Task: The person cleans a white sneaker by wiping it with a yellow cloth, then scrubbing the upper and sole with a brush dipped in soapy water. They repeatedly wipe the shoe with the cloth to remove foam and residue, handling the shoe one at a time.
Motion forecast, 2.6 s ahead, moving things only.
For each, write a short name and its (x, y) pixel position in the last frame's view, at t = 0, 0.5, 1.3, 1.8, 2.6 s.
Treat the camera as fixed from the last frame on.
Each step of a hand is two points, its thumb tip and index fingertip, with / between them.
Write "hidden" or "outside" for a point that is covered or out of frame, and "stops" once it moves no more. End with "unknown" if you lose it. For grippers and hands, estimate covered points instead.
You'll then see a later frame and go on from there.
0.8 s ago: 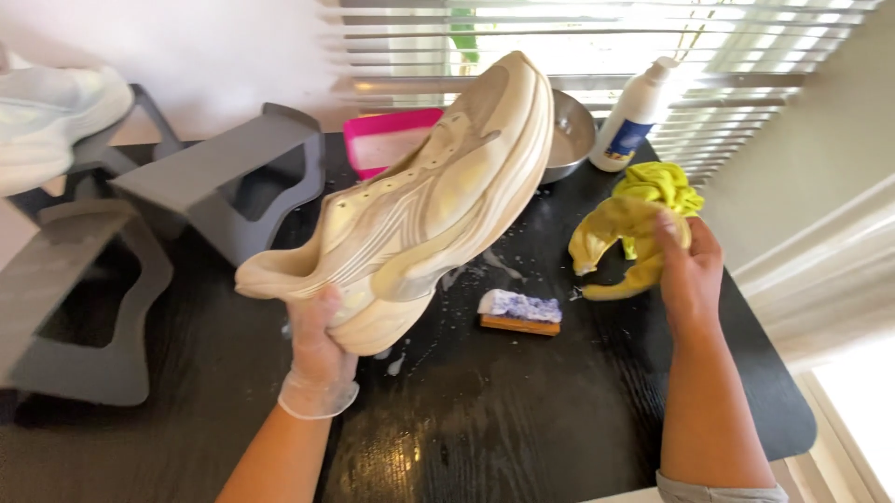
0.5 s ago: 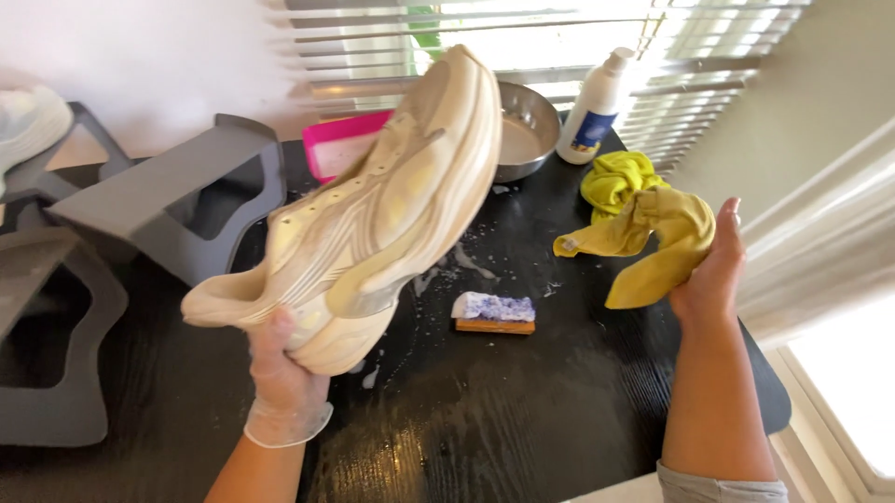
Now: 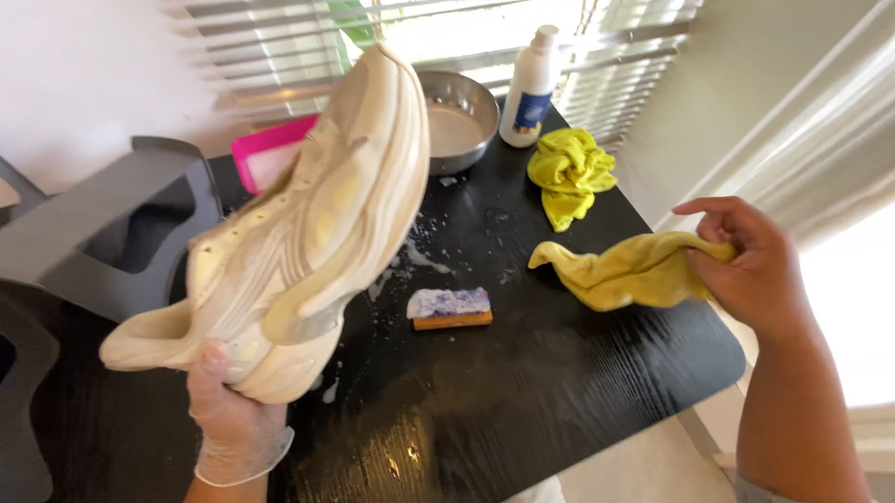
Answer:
white sneaker: (296, 245) (290, 245) (306, 243) (311, 240) (361, 267)
mustard yellow cloth: (636, 270) (629, 302) (674, 282) (655, 289) (616, 171)
left hand: (216, 346)/(213, 277) (216, 345)/(214, 266) (227, 343)/(224, 268) (236, 341)/(234, 263) (293, 347)/(260, 273)
right hand: (695, 254)/(673, 217) (614, 277)/(620, 264) (742, 175)/(697, 230) (667, 308)/(659, 269) (495, 210)/(513, 162)

